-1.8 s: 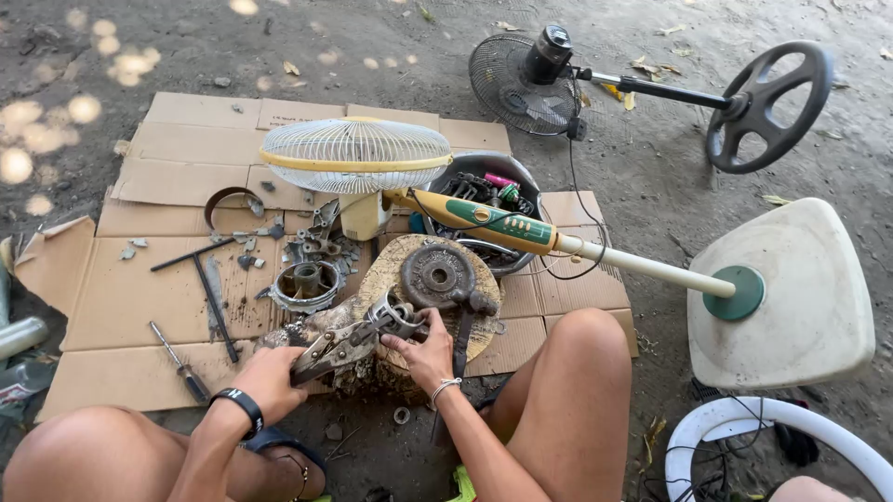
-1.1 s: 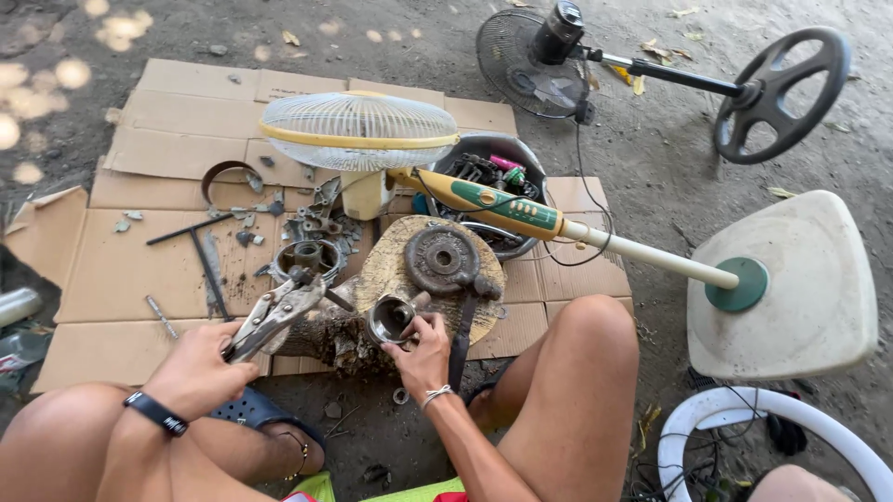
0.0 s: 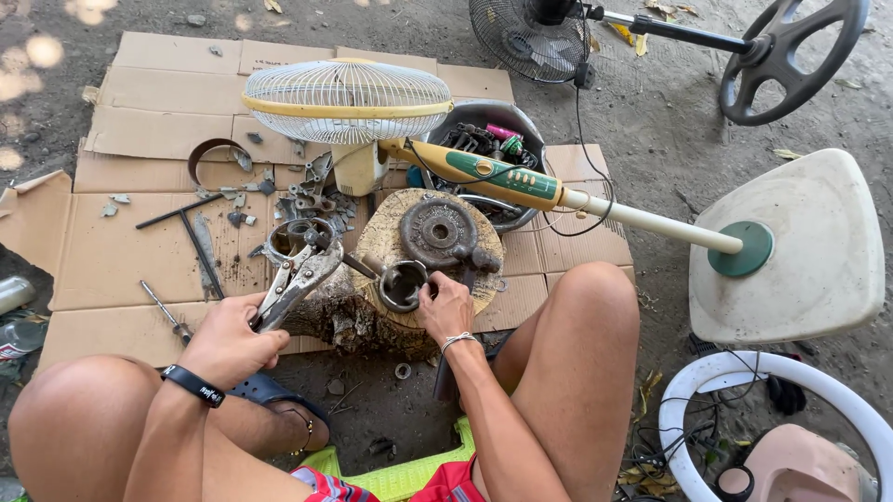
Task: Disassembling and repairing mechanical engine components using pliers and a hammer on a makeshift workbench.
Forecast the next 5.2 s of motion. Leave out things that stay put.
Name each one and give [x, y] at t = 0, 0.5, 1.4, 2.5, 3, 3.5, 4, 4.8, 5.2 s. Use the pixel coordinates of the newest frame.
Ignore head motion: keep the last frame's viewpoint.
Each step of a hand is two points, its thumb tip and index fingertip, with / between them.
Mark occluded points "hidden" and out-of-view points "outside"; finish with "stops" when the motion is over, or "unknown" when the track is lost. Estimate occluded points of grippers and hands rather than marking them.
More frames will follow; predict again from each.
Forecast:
locking pliers clamping a steel rod: [299, 282] [292, 282] [303, 282] [381, 276] [535, 278] [525, 288] [478, 335] [434, 349] [426, 346]
metal engine piston: [403, 286] [411, 291] [426, 287] [428, 282] [435, 288] [423, 285] [389, 294] stops
left hand: [275, 346]/[288, 327] [276, 348]/[283, 334] [284, 346]/[290, 335] [382, 316]/[373, 303] [426, 323]/[406, 309] [439, 305]/[392, 286] [386, 314]/[365, 276] [389, 312]/[366, 276] [398, 316]/[370, 275]
right hand: [427, 287]/[428, 290] [429, 280]/[428, 281] [446, 284]/[449, 267] [390, 284]/[376, 282] [527, 273]/[502, 280] [488, 300]/[501, 316] [449, 370]/[461, 372] [410, 379]/[417, 381] [407, 377]/[414, 380]

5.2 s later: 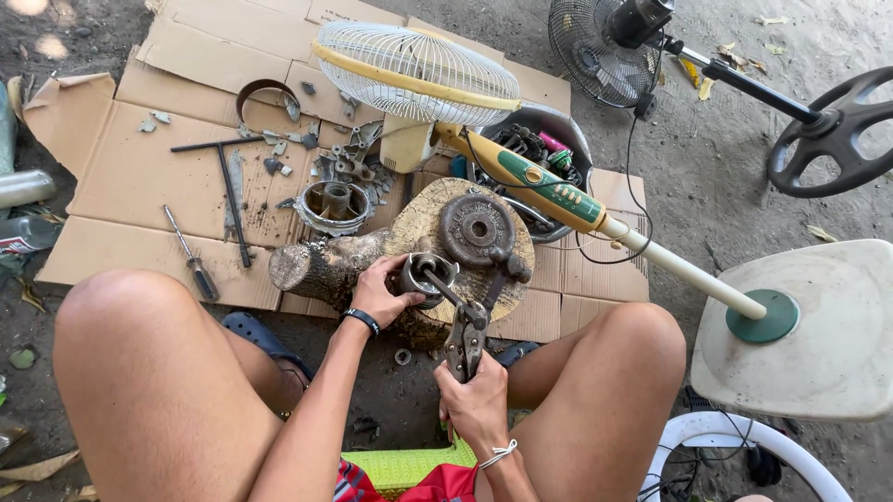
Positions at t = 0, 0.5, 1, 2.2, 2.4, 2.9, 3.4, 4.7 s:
locking pliers clamping a steel rod: [465, 343] [463, 341] [464, 342] [462, 336] [463, 338] [460, 338] [445, 350] [410, 329]
ball-peen hammer: [493, 293] [493, 293] [493, 293] [493, 293] [493, 293] [493, 293] [493, 300] [468, 332]
left hand: [430, 304]/[407, 257] [426, 301]/[406, 258] [425, 302]/[405, 256] [423, 304]/[404, 251] [402, 302]/[384, 275] [428, 365]/[457, 367] [440, 373]/[444, 399] [416, 377]/[408, 385]
right hand: [439, 369]/[447, 374] [436, 367]/[445, 371] [438, 368]/[447, 374] [436, 362]/[442, 368] [436, 358]/[444, 368] [420, 352]/[443, 376] [496, 308]/[503, 304] [456, 263]/[456, 265]

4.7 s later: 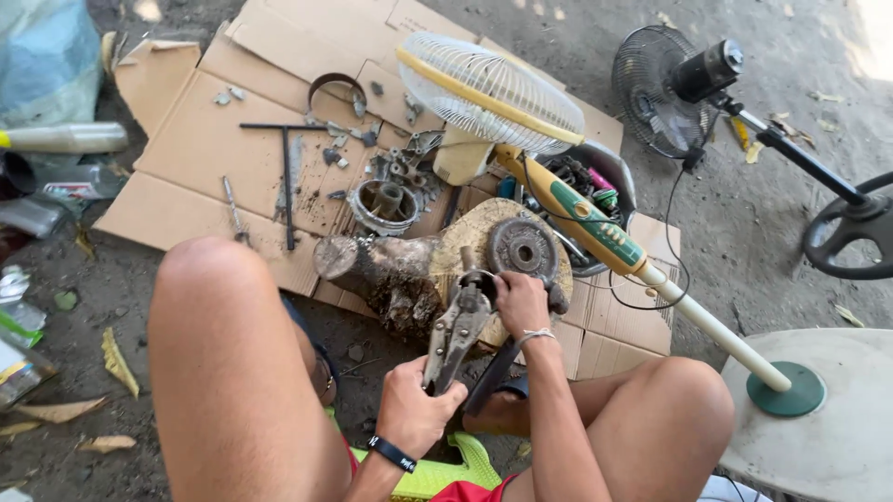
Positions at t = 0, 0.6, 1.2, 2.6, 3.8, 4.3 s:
locking pliers clamping a steel rod: [455, 339] [430, 330] [405, 313] [417, 314] [423, 316] [427, 319]
metal engine piston: [477, 290] [466, 288] [466, 288] [473, 257] [474, 280] [487, 279]
round iron weight plate: [523, 252] [521, 256] [525, 251] [464, 329] stops
left hand: [455, 387]/[446, 394] [441, 377]/[427, 390] [426, 357]/[419, 366] [436, 358]/[427, 370] stops
right hand: [499, 280]/[498, 282] [500, 292]/[545, 238] [505, 259]/[519, 248] [501, 260]/[501, 264] [501, 280]/[503, 288] [515, 268]/[513, 282]

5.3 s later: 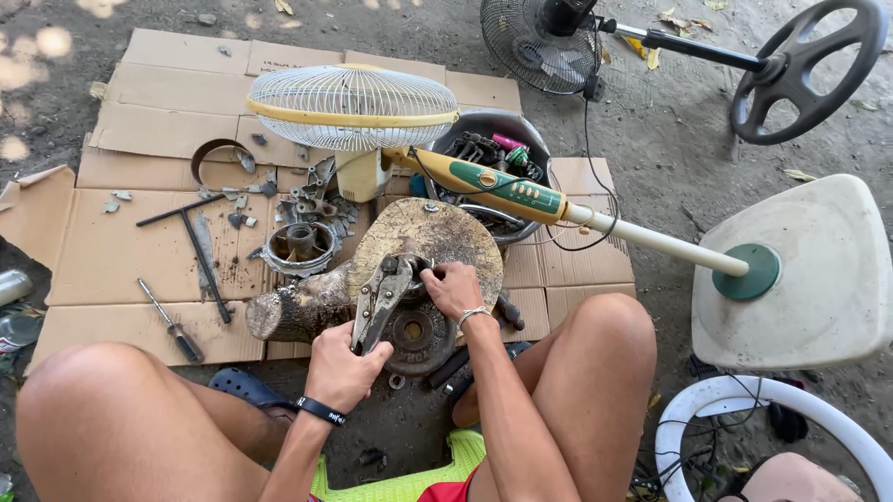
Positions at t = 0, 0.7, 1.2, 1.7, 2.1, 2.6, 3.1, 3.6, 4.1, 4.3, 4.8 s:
locking pliers clamping a steel rod: [380, 304] [381, 308] [391, 317] [392, 316] [380, 316] [393, 304] [405, 297] [392, 301] [398, 298] [394, 296] [397, 285]
metal engine piston: [416, 275] [410, 272] [419, 256] stops
ball-peen hammer: [463, 356] [463, 356] [463, 356] [482, 338] [478, 340] [502, 326] [567, 282] [490, 353] [470, 339] [456, 341] [443, 322]
left hand: [379, 349]/[370, 364] [380, 350]/[373, 365] [389, 359]/[381, 360] [387, 358]/[378, 371] [381, 356]/[376, 361] [390, 348]/[382, 352] [393, 339]/[388, 340] [396, 342]/[384, 346] [386, 346]/[383, 341] [385, 342]/[382, 339] [394, 325]/[383, 326]
right hand: [426, 272]/[430, 284] [428, 254]/[431, 273] [510, 261]/[502, 264] [455, 360]/[467, 373] [452, 350]/[452, 367] [488, 331]/[486, 330] [520, 330]/[527, 327] [459, 420]/[464, 425] [452, 398]/[459, 413] [451, 397]/[454, 398] [442, 375]/[450, 365]

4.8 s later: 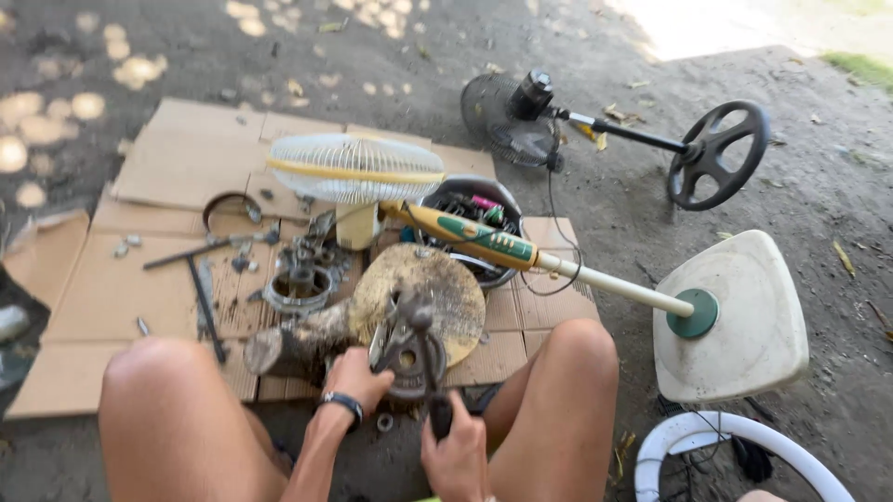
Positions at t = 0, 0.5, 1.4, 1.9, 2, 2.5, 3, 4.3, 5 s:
locking pliers clamping a steel rod: [386, 339] [380, 348] [394, 340] [382, 352] [375, 353] [363, 354] [374, 360] [386, 368] [412, 371]
ball-peen hammer: [431, 370] [417, 389] [508, 413] [421, 396] [423, 397] [409, 405] [419, 396] [417, 422] [489, 405]
left hand: [384, 377]/[373, 378] [382, 380]/[377, 390] [383, 385]/[374, 382] [376, 389]/[369, 394] [370, 390]/[367, 391] [363, 392]/[361, 393] [371, 394]/[366, 394] [377, 401]/[377, 391] [391, 405]/[389, 396]
right hand: [430, 421]/[437, 412] [420, 446]/[423, 444] [450, 436]/[450, 435] [415, 449]/[420, 460] [416, 450]/[420, 456] [405, 453]/[414, 465] [409, 447]/[420, 459] [411, 475]/[422, 456] [451, 457]/[455, 458]

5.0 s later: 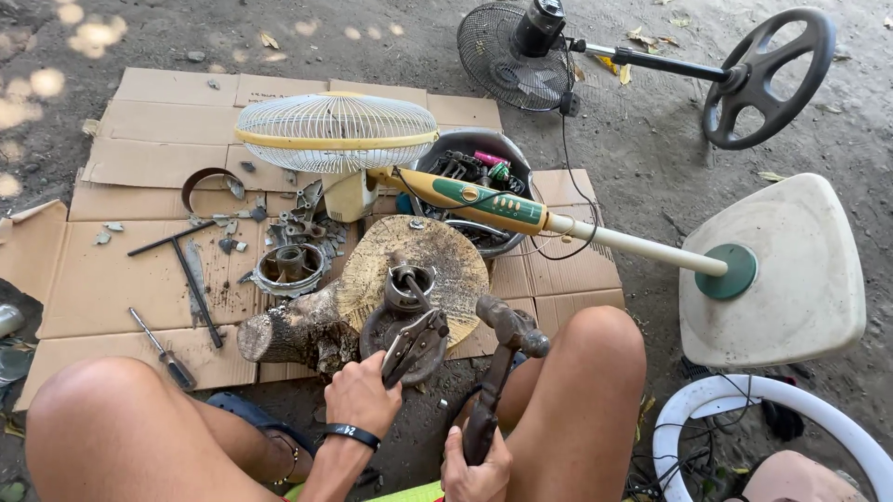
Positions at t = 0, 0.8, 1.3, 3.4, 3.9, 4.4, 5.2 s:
locking pliers clamping a steel rod: [412, 346] [399, 329] [386, 331] hidden hidden [340, 343] [338, 340]
ball-peen hammer: [494, 379] [471, 380] [470, 288] [451, 281] stops
short metal socket: hidden hidden hidden [398, 235] [407, 202] [446, 282] [442, 281]
left hand: [390, 382]/[387, 372] [385, 371]/[378, 356] [372, 376]/[372, 363] unknown
right hand: [454, 434]/[457, 434] [447, 449]/[458, 427] [462, 341]/[473, 335] [404, 231]/[405, 224] [419, 186]/[412, 196] [454, 258]/[441, 270] [437, 263]/[434, 236]

